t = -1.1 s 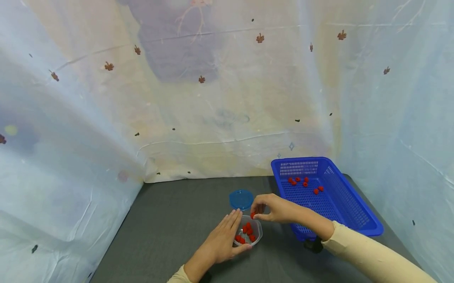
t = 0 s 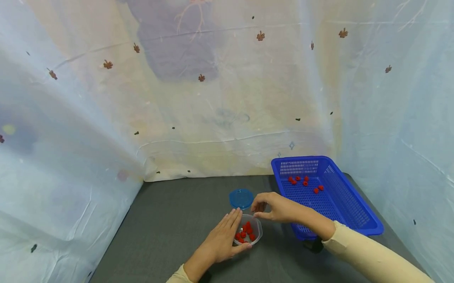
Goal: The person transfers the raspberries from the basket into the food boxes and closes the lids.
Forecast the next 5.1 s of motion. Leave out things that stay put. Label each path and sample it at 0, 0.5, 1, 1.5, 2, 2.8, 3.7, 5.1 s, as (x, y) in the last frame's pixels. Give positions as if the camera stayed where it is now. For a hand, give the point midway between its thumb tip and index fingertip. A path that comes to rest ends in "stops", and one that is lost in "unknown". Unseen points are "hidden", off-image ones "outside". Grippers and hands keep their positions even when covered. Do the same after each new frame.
right hand: (251, 216) (263, 201) (278, 190) (291, 184) (300, 182) (314, 184) (317, 190) (311, 191)

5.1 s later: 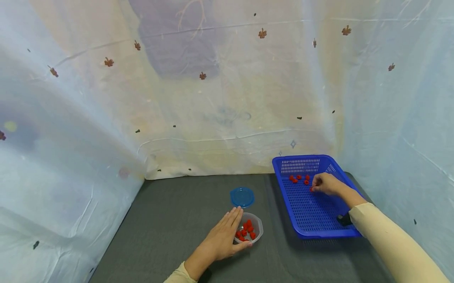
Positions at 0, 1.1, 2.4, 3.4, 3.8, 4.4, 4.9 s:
red raspberry: (312, 189) (288, 180) (262, 203) hidden hidden hidden hidden
right hand: (312, 190) (289, 182) (261, 204) (252, 216) (261, 204) (280, 186) (297, 179)

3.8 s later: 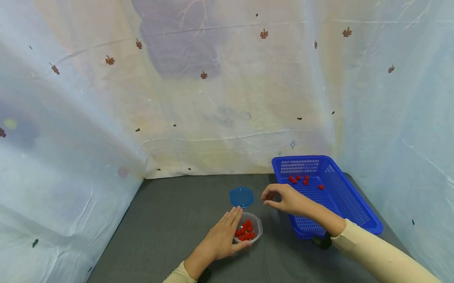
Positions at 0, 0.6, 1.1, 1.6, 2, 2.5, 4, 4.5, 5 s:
red raspberry: (321, 187) (321, 187) (321, 187) (321, 187) (321, 187) (321, 187) (320, 189) (317, 188) (306, 183)
right hand: (261, 204) (280, 186) (297, 179) (310, 176) (318, 179) (321, 184) (319, 190) (316, 189) (305, 183)

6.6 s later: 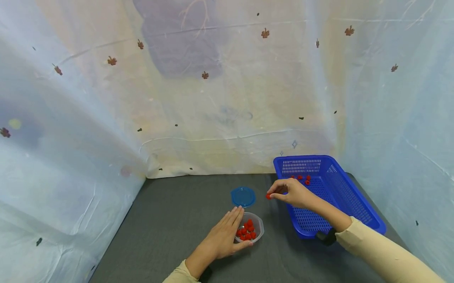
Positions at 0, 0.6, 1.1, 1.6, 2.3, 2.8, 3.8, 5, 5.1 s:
red raspberry: (269, 197) (254, 210) hidden hidden hidden hidden hidden hidden hidden
right hand: (267, 198) (253, 212) (254, 209) (266, 195) (289, 177) (301, 174) (308, 180) (306, 187) (306, 187)

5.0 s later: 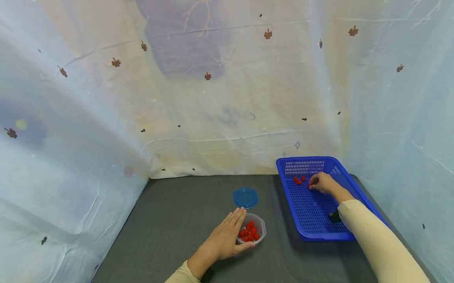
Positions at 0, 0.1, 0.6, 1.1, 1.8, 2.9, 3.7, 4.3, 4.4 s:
red raspberry: (311, 187) (311, 187) (312, 187) (311, 184) (297, 177) (268, 196) (254, 214) hidden hidden
right hand: (309, 188) (309, 188) (311, 189) (310, 185) (297, 177) (266, 197) (252, 216) (252, 211) (254, 208)

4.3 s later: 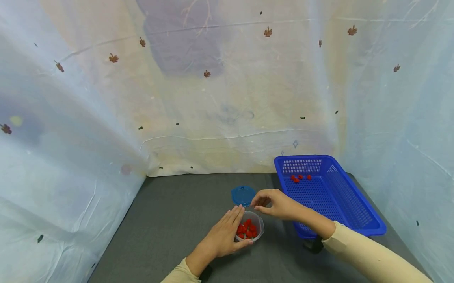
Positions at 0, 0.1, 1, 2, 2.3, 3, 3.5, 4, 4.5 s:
right hand: (251, 209) (253, 206) (279, 174) (293, 173) (295, 176) (295, 182) (295, 185) (294, 183) (294, 176)

